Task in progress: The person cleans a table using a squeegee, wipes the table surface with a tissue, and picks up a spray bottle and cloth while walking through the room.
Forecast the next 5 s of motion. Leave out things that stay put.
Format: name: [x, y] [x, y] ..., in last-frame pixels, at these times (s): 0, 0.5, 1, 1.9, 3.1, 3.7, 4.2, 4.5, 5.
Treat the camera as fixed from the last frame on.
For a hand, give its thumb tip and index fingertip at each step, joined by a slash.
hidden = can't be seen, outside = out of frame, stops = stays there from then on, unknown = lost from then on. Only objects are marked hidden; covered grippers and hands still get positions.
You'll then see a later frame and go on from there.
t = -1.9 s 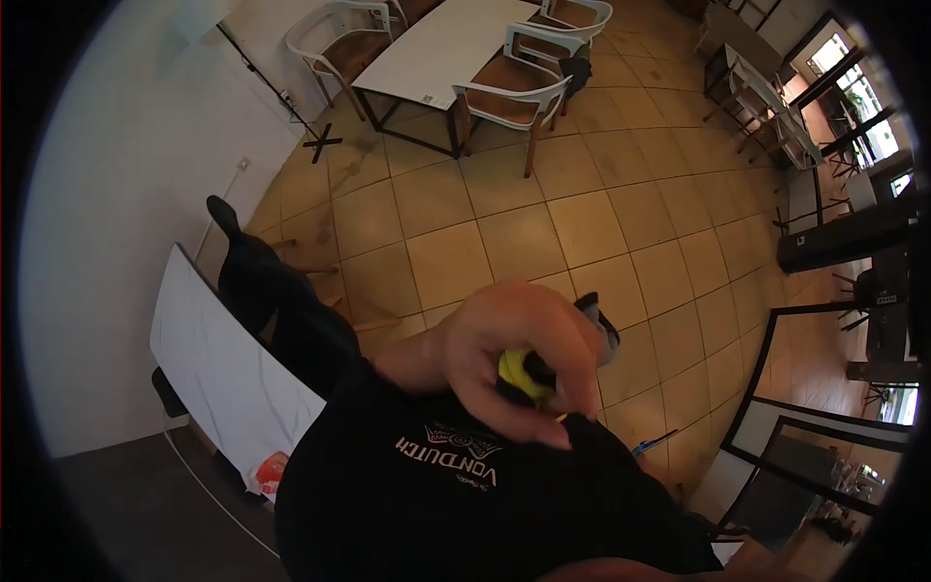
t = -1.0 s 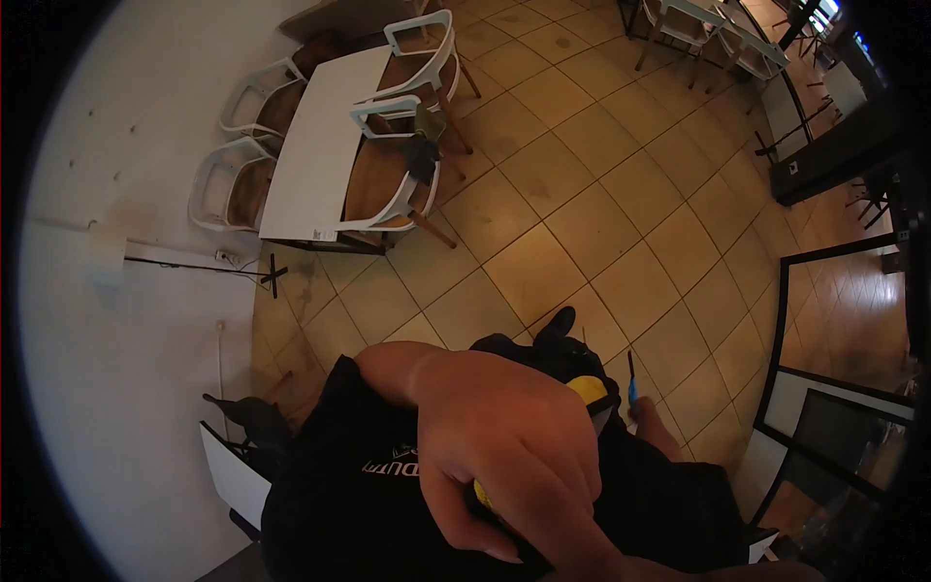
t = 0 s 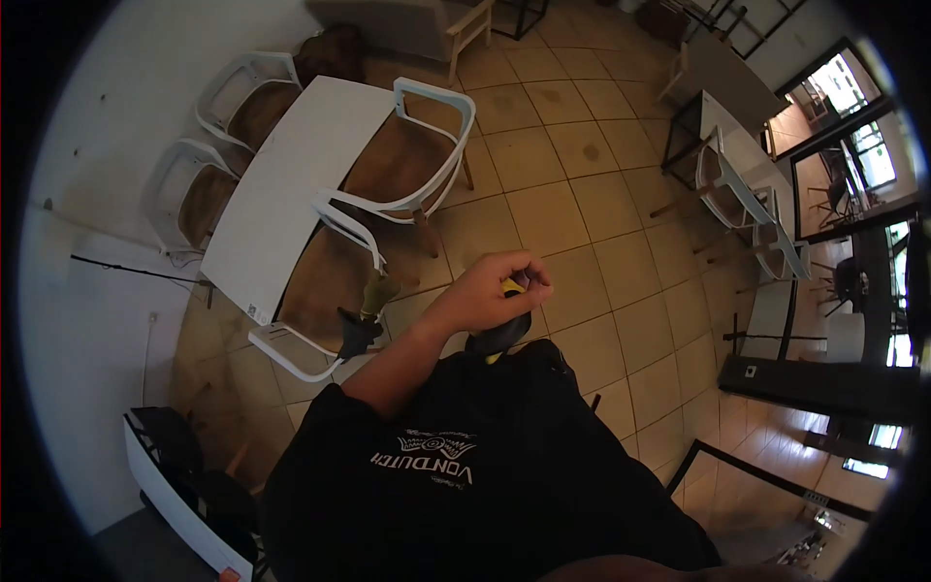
blue squeegee: [663, 314] [663, 233] [566, 168] [477, 138] [530, 113] [544, 144] [513, 200] [501, 284] [498, 459]
yellow and black spray bottle: [502, 323] [564, 198] [570, 187] hidden hidden hidden hidden [613, 421] [553, 431]
left hand: [540, 296]/[539, 291] [589, 177]/[586, 177] [568, 159]/[564, 162] [485, 383]/[490, 392] [536, 367]/[533, 358] unknown
right hand: [583, 436]/[592, 431] [649, 248]/[645, 252] [589, 175]/[580, 182] [512, 155]/[509, 159] [538, 134]/[534, 146] [548, 155]/[541, 171] [521, 213]/[518, 227] [522, 289]/[522, 297] [528, 428]/[503, 437]

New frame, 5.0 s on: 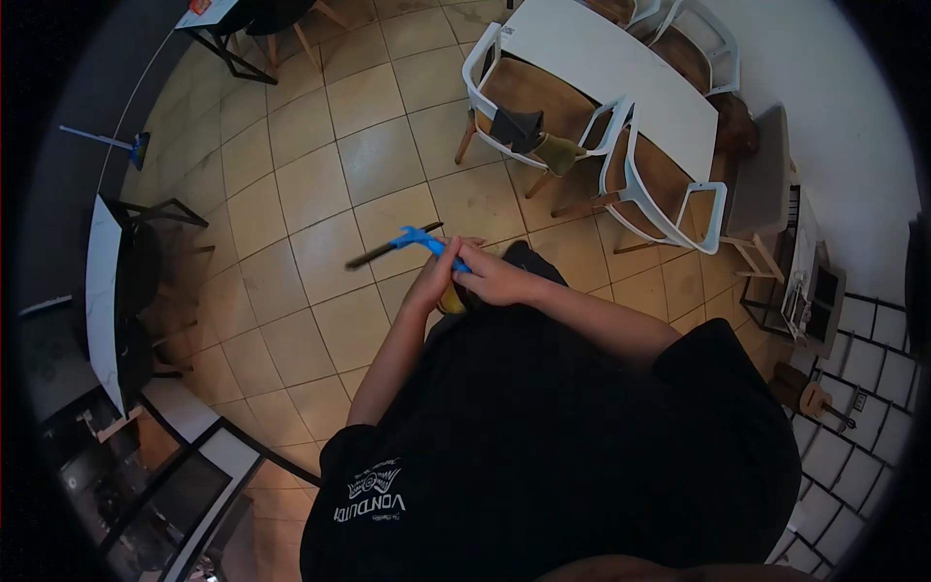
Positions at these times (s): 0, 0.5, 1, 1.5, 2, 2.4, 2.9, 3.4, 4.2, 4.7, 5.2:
blue squeegee: [419, 237] [290, 251] [288, 205] [254, 158] [209, 183] [179, 172] [158, 137] [141, 130] [133, 122] [123, 102] [121, 102]
yellow and black spray bottle: [452, 298] [351, 253] [351, 202] [297, 151] [239, 165] [207, 151] [184, 119] [158, 115] [145, 111] [134, 93] [129, 96]
gray and green cloths: [534, 140] [536, 150] [541, 178] [498, 127] [450, 78] [318, 43] [226, 40] [187, 46] [170, 44] [175, 38] [189, 40]
left hand: [455, 243]/[475, 246] [311, 233]/[334, 225] [313, 189]/[335, 187] [270, 143]/[289, 139] [220, 164]/[235, 156] [196, 151]/[203, 151] [166, 130]/[173, 127] [146, 125]/[150, 123] [135, 119]/[140, 116] [125, 100]/[129, 99] [123, 100]/[126, 100]
right hand: [458, 268]/[444, 243] [546, 124]/[560, 131] [529, 146]/[538, 163] [494, 95]/[498, 103] [437, 56]/[442, 62] [317, 29]/[323, 33] [229, 28]/[232, 31] [189, 33]/[190, 35] [172, 33]/[175, 35] [175, 31]/[177, 32] [193, 26]/[198, 26]

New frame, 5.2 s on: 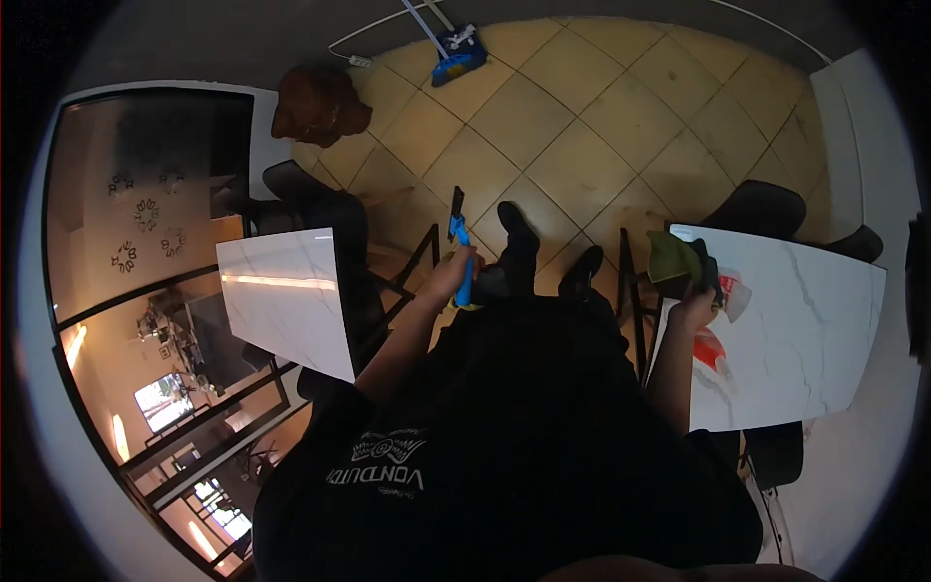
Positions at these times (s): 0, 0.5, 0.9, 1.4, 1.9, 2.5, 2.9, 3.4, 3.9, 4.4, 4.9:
blue squeegee: [460, 233] [416, 168] [356, 184] [313, 165] [283, 165] [239, 160] [246, 167] [254, 148] [277, 143] [355, 173] [487, 71]
yellow and black spray bottle: [486, 285] [444, 214] [388, 206] [339, 169] [304, 150] [253, 143] [258, 142] [266, 123] [289, 115] [346, 144] [443, 81]
gray and green cloths: [679, 263] [682, 246] [591, 136] [525, 104] [415, 61] [357, 84] [348, 98] [348, 115] [347, 119] [347, 119] hidden
left hand: [466, 243]/[473, 271] [422, 180]/[436, 203] [363, 187]/[377, 200] [318, 165]/[334, 171] [289, 153]/[302, 155] [244, 150]/[253, 147] [249, 155]/[257, 149] [257, 137]/[266, 130] [279, 133]/[287, 125] [349, 162]/[351, 152] [472, 80]/[459, 82]
right hand: [711, 283]/[711, 281] [657, 227]/[655, 220] [541, 137]/[548, 129] [448, 64]/[455, 63] [346, 38]/[353, 39] [281, 65]/[284, 65] [271, 83]/[273, 83] [275, 94]/[278, 94] [297, 99]/[304, 100] [311, 146]/[322, 150] [369, 187]/[372, 180]

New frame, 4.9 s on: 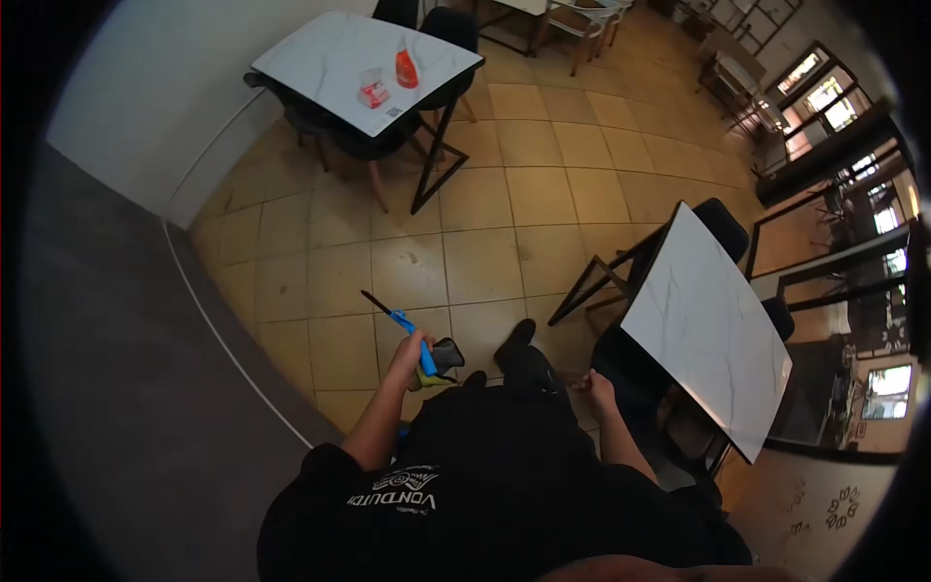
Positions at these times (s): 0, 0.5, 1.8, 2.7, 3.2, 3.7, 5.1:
blue squeegee: [403, 322] [408, 250] [479, 85] [459, 55] [448, 69] [450, 75] [505, 395]
yellow and black spray bottle: [441, 361] [456, 276] [368, 135] [366, 131] [373, 160] [371, 163] [387, 227]
red and white tissue pack: [374, 90] [374, 90] [374, 90] [367, 102] [367, 130] [371, 130] [427, 218]
orange spray bottle with white nozzle: [406, 67] [406, 67] [406, 67] [406, 67] [403, 77] [405, 73] [537, 346]
left hand: [421, 328]/[430, 343] [437, 248]/[449, 263] [378, 109]/[373, 125] [351, 122]/[349, 127] [356, 151]/[358, 160] [368, 141]/[367, 147] [412, 209]/[418, 211]
right hand: [592, 371]/[584, 376] [567, 276]/[562, 275] [498, 76]/[504, 80] [417, 70]/[413, 66] [406, 85]/[404, 81] [403, 79]/[408, 76] [534, 343]/[547, 350]

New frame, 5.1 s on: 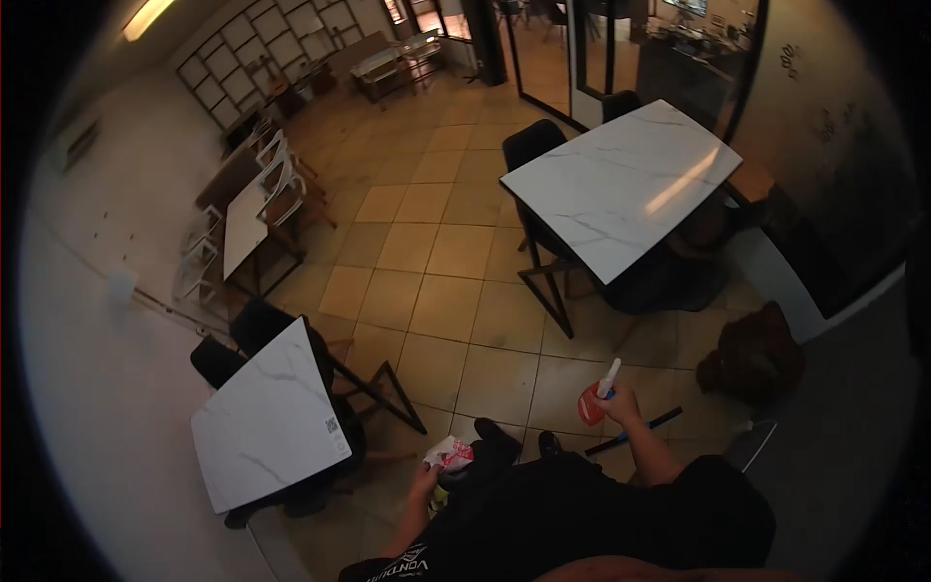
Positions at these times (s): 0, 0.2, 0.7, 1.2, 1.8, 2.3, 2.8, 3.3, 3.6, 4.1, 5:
blue squeegee: [628, 434] [652, 458] [690, 512] [710, 525] [752, 498] [764, 504] [791, 495] [814, 476] [814, 474] [805, 461] [735, 397]
yellow and black spray bottle: [444, 489] [462, 460] [530, 419] [553, 422] [641, 378] [718, 352] [776, 343] [792, 345] [758, 352] [751, 337] [523, 370]
red and white tissue pack: [449, 455] [470, 430] [549, 395] [566, 404] [633, 370] [689, 355] [756, 347] [788, 342] stops
orange spray bottle with white nozzle: [596, 399] [641, 408] [672, 452] [699, 469] [744, 447] [764, 455] [787, 450] [802, 441] [807, 437] [812, 419] [721, 339]
left hand: [435, 464]/[438, 458] [453, 433]/[457, 428] [530, 395]/[533, 393] [566, 393]/[571, 393] [671, 356]/[659, 368] [742, 347]/[729, 351] [790, 332]/[779, 333] [806, 335]/[792, 329] [776, 340]/[756, 339] [760, 327]/[753, 331] [512, 377]/[509, 376]
right hand: [593, 401]/[601, 388] [639, 413]/[649, 402] [666, 462]/[680, 452] [693, 472]/[705, 459] [744, 452]/[750, 441] [764, 457]/[767, 452] [787, 448]/[788, 449] [803, 438]/[805, 439] [806, 438]/[813, 434] [810, 427]/[817, 413] [723, 349]/[726, 332]

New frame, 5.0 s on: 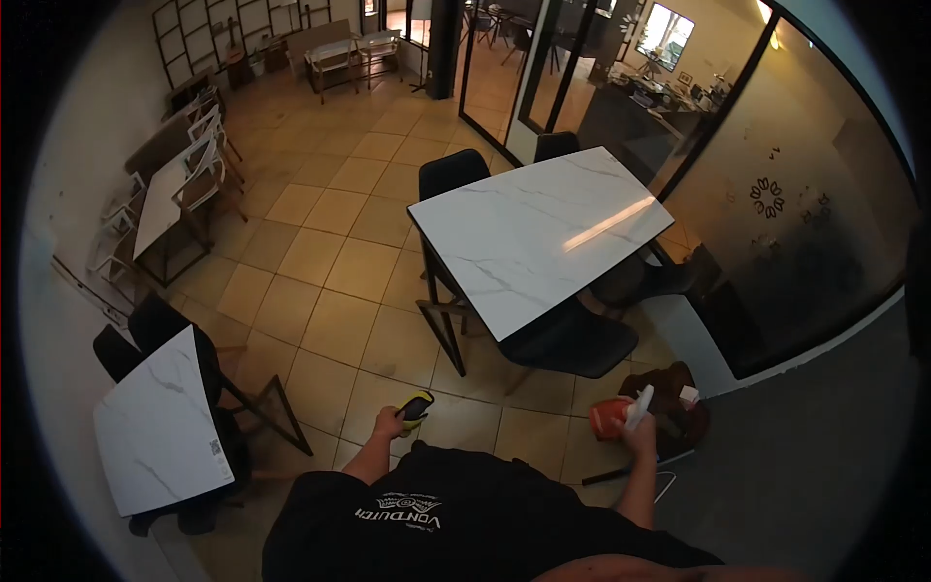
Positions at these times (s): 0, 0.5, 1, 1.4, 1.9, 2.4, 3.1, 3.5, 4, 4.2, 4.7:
blue squeegee: [623, 471] [507, 384] [417, 298] [371, 210] [326, 160] [323, 129] [344, 94] [353, 76] [333, 71] [328, 62] [307, 57]
yellow and black spray bottle: [415, 410] [305, 424] [293, 380] [285, 343] [276, 186] [270, 155] [301, 102] [314, 79] [311, 80] [299, 76] [270, 81]
orange spray bottle with white nozzle: [615, 416] [468, 348] [382, 292] [335, 220] [286, 180] [288, 146] [302, 106] [317, 81] [311, 82] [302, 78] [279, 80]
left hand: [402, 416]/[400, 413] [309, 423]/[307, 427] [322, 465]/[322, 468] [279, 335]/[280, 337] [283, 184]/[276, 179] [293, 142]/[290, 138] [305, 104]/[304, 103] [316, 81]/[313, 82] [310, 81]/[308, 82] [300, 77]/[298, 78] [276, 79]/[275, 81]
right hand: [616, 426]/[622, 410] [472, 350]/[472, 331] [386, 290]/[385, 277] [333, 220]/[333, 214] [292, 183]/[288, 179] [293, 148]/[291, 146] [333, 93]/[334, 90] [346, 75]/[347, 73] [331, 66]/[332, 67] [327, 57]/[327, 58] [304, 55]/[302, 52]

